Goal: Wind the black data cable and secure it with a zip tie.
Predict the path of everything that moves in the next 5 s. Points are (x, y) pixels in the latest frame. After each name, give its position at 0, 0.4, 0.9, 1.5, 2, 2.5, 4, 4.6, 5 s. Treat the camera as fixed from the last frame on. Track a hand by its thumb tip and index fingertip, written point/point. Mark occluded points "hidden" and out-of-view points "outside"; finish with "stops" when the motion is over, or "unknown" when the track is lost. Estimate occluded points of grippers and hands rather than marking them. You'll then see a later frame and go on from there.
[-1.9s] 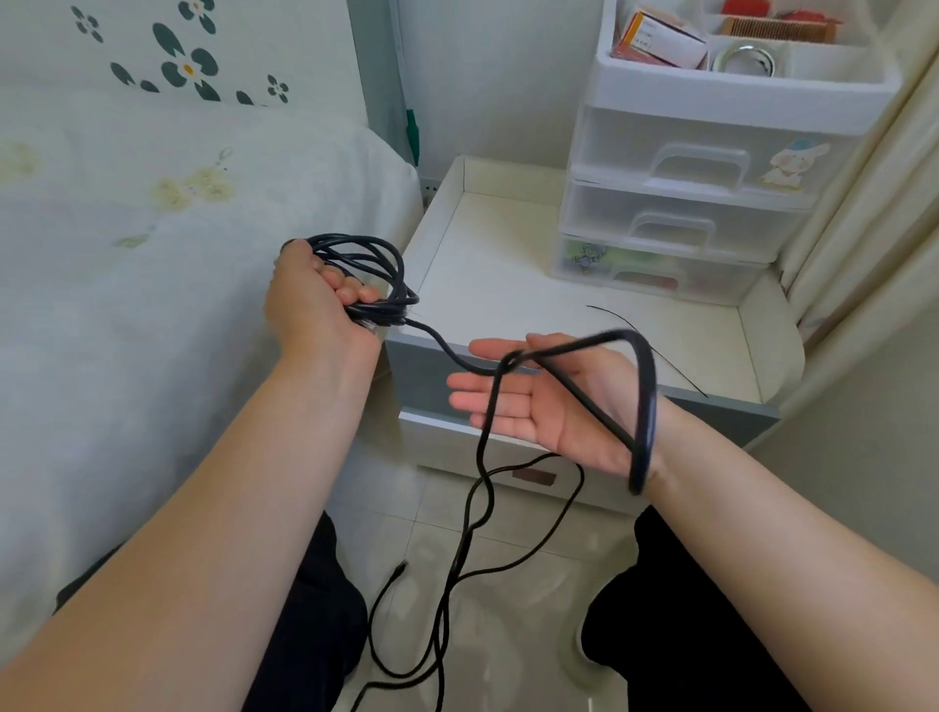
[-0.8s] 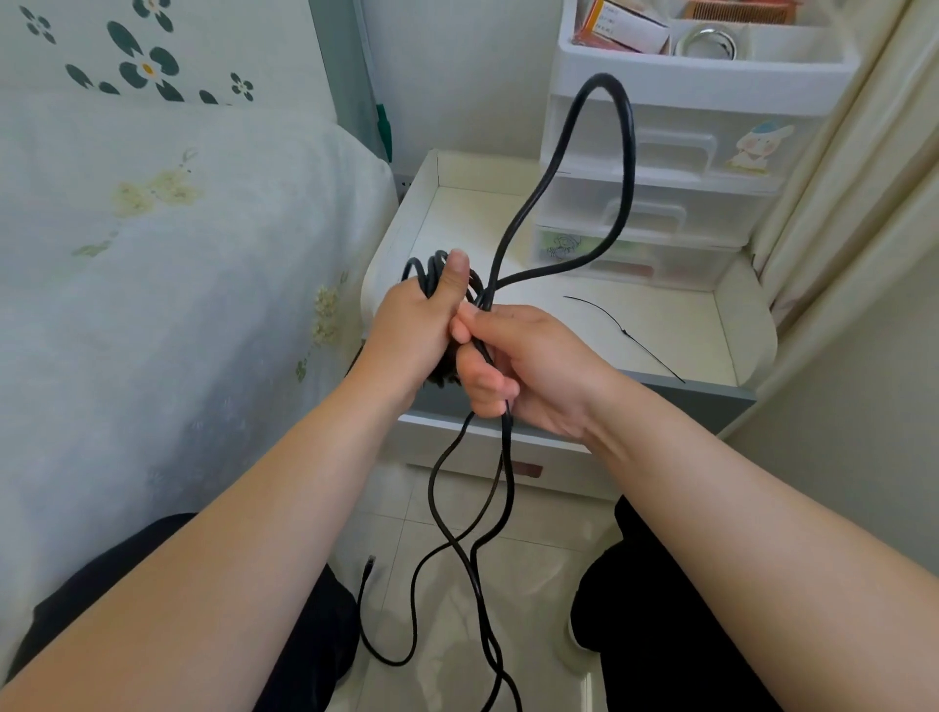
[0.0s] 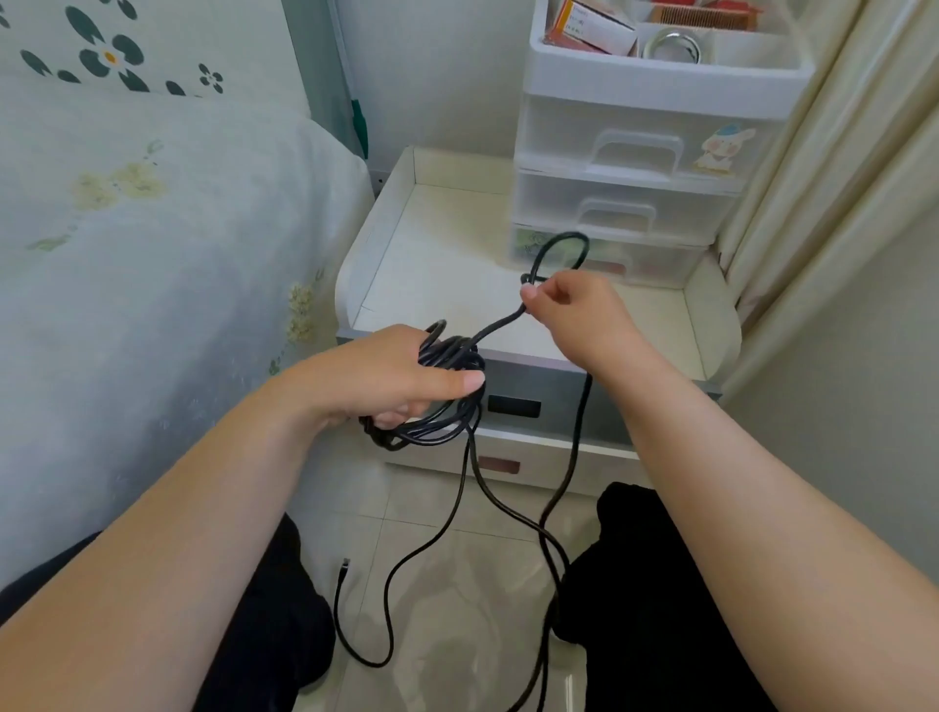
black data cable: (448, 393) (409, 336) (415, 356) (346, 285) (317, 290) (308, 287) (418, 311) (329, 251) (349, 260)
left hand: (487, 382)/(427, 391) (411, 294)/(338, 342) (416, 295)/(357, 331) (302, 226)/(272, 274) (287, 230)/(276, 284) (260, 223)/(257, 277) (319, 193)/(355, 301) (199, 195)/(284, 267) (387, 248)/(385, 323)
right hand: (524, 282)/(533, 309) (540, 342)/(559, 367) (473, 310)/(460, 260) (556, 214)/(495, 291) (489, 315)/(461, 306) (515, 295)/(484, 293) (476, 263)/(461, 311) (391, 384)/(389, 408) (365, 408)/(348, 401)

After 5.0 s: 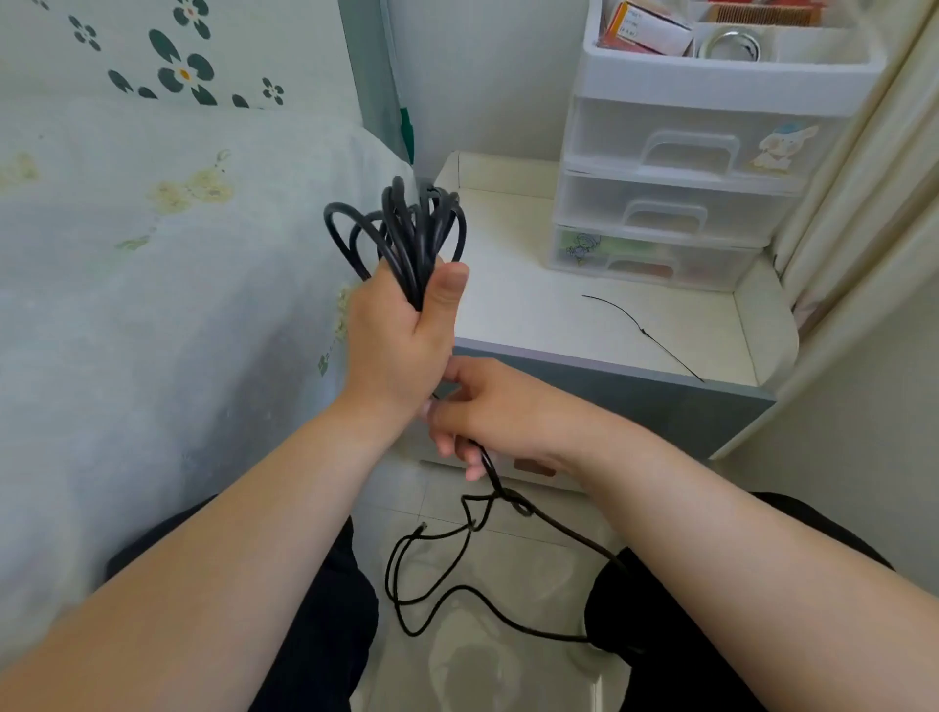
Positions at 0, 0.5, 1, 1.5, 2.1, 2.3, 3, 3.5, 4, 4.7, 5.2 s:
black data cable: (411, 257) (463, 385) (509, 421) (459, 364) (460, 357) (472, 359) (366, 294) (361, 274) (446, 299) (432, 330) (450, 407)
left hand: (454, 244)/(442, 318) (456, 282)/(469, 374) (539, 393)/(485, 399) (446, 326)/(458, 323) (456, 322)/(468, 325) (474, 311)/(453, 338) (315, 258)/(308, 276) (362, 236)/(380, 283) (503, 321)/(457, 315) (488, 350)/(444, 360) (465, 462)/(470, 451)
right hand: (419, 399)/(402, 392) (442, 338)/(480, 327) (468, 261)/(498, 324) (458, 313)/(442, 337) (457, 323)/(486, 340) (471, 325)/(491, 335) (497, 420)/(492, 409) (463, 401)/(444, 422) (468, 428)/(436, 413) (465, 465)/(425, 417) (467, 428)/(474, 399)

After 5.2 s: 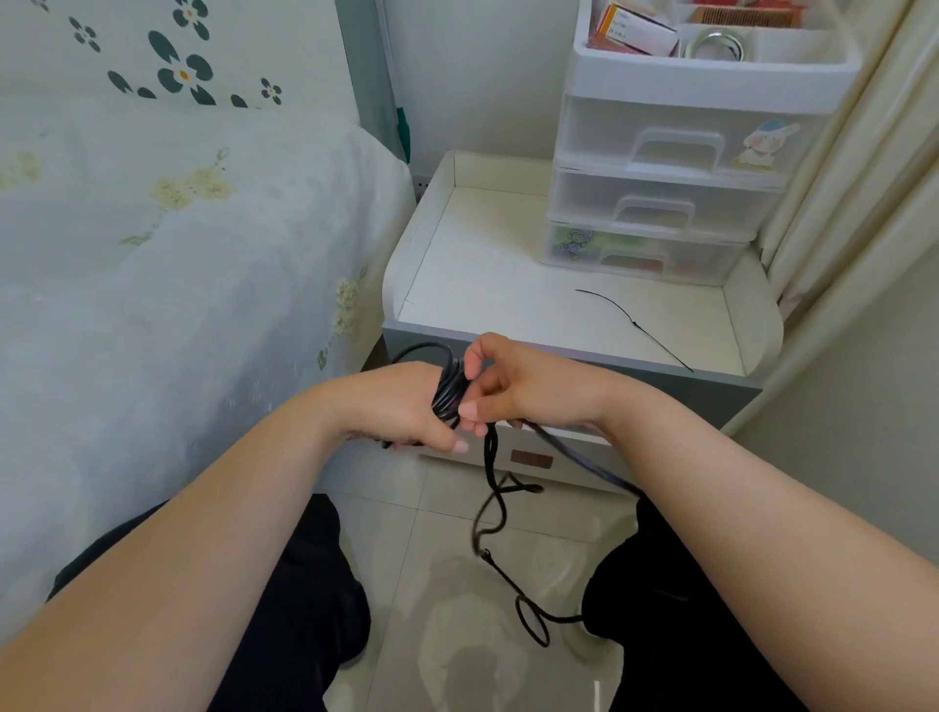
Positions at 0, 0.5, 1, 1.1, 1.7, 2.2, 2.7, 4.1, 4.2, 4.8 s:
black data cable: (448, 393) (394, 314) (422, 320) (427, 325) (427, 318) (436, 333) (454, 333) (403, 300) (425, 313) (473, 398)
left hand: (463, 446)/(467, 435) (371, 273)/(346, 291) (417, 271)/(380, 312) (437, 271)/(404, 315) (438, 261)/(426, 300) (464, 314)/(430, 346) (390, 228)/(412, 319) (434, 250)/(441, 322) (465, 269)/(459, 348) (491, 300)/(488, 387)
right hand: (464, 413)/(471, 385) (561, 402)/(556, 414) (456, 349)/(437, 335) (455, 306)/(430, 332) (455, 358)/(455, 412) (502, 323)/(491, 349) (532, 314)/(539, 353) (449, 355)/(446, 369) (453, 352)/(453, 369) (480, 327)/(488, 329)

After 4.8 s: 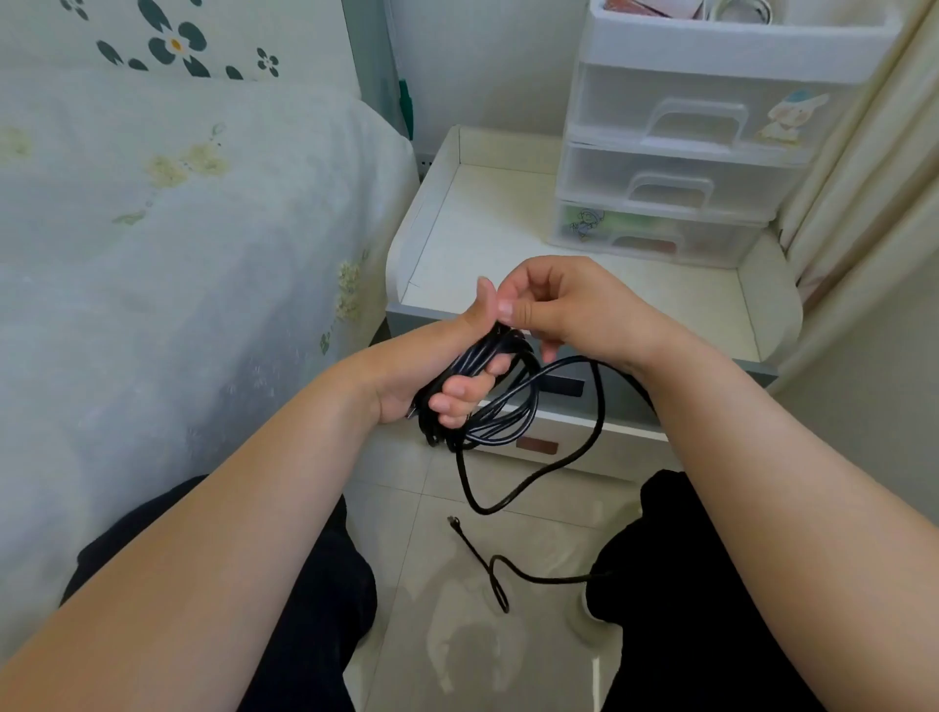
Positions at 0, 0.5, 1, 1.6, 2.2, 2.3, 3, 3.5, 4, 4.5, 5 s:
black data cable: (481, 385) (497, 372) (472, 319) (393, 265) (435, 259) (457, 284) (482, 347) (488, 335) (446, 293) (498, 341) (479, 303)
left hand: (502, 281)/(498, 374) (534, 332)/(480, 373) (452, 251)/(422, 310) (310, 194)/(331, 242) (495, 236)/(466, 276) (518, 262)/(493, 301) (536, 311)/(517, 363) (531, 335)/(484, 378) (436, 261)/(398, 290) (519, 331)/(474, 362) (435, 221)/(445, 282)
right hand: (489, 311)/(498, 312) (502, 281)/(547, 313) (540, 297)/(574, 333) (444, 356)/(461, 373) (446, 355)/(416, 396) (455, 363)/(431, 409) (512, 277)/(495, 306) (573, 241)/(580, 255) (554, 260)/(514, 301) (580, 231)/(558, 272) (528, 293)/(509, 308)

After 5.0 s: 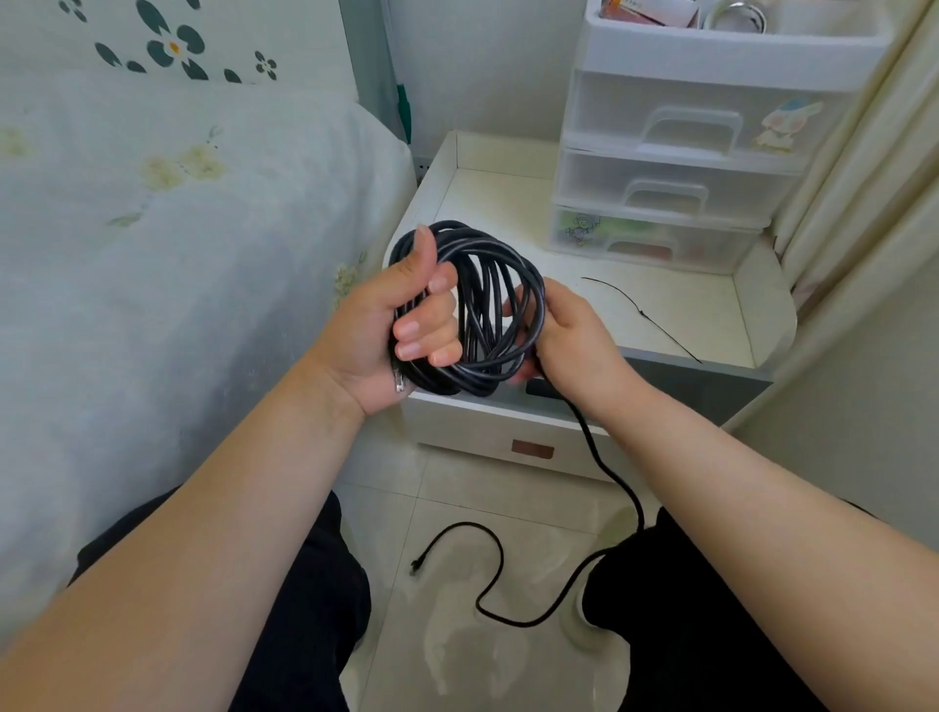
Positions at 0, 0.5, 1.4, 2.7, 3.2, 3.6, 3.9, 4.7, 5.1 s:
black data cable: (472, 308) (420, 285) (471, 313) (503, 347) (465, 305) (413, 289) (405, 284) (455, 292) (505, 383)
left hand: (429, 227)/(438, 288) (372, 204)/(393, 264) (516, 294)/(492, 350) (483, 265)/(478, 329) (388, 213)/(422, 266) (322, 208)/(350, 259) (349, 203)/(375, 265) (514, 281)/(488, 343) (538, 338)/(497, 388)
right hand: (523, 298)/(503, 314) (467, 386)/(457, 363) (498, 373)/(486, 388) (518, 258)/(481, 308) (494, 308)/(496, 293) (482, 340)/(456, 344) (481, 398)/(451, 372) (487, 360)/(499, 384) (498, 314)/(530, 308)

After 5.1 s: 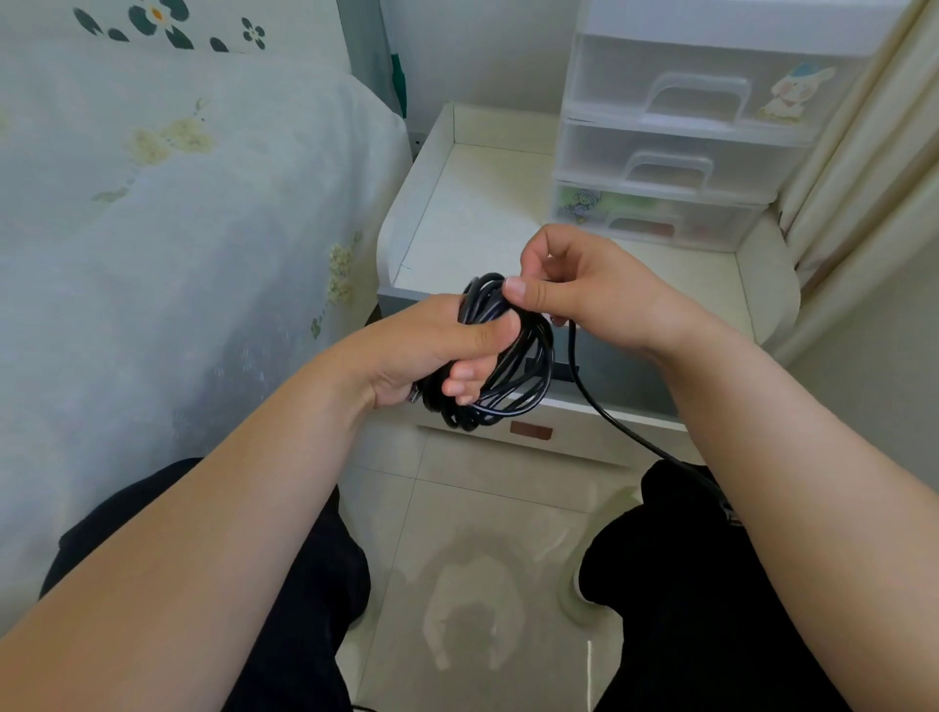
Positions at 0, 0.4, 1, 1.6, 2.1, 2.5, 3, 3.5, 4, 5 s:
black data cable: (502, 360) (506, 337) (420, 262) (411, 281) (487, 338) (523, 369) (537, 391) (568, 347) (568, 347) (518, 286)
thin black zip tie: (644, 290) (644, 290) (644, 290) (644, 290) (644, 290) (644, 290) (644, 290) (644, 290) (644, 290) (618, 229)
left hand: (535, 312)/(493, 365) (501, 273)/(480, 330) (358, 183)/(366, 227) (419, 208)/(434, 273) (462, 227)/(543, 348) (547, 376)/(527, 377) (552, 400)/(519, 388) (567, 344)/(553, 329) (549, 329)/(549, 325) (489, 275)/(492, 280)
right hand: (495, 289)/(527, 283) (527, 243)/(539, 278) (479, 337)/(460, 340) (442, 355)/(432, 359) (481, 271)/(497, 274) (499, 294)/(497, 288) (546, 365)/(520, 320) (574, 296)/(567, 269) (566, 299)/(561, 274) (625, 225)/(626, 253)

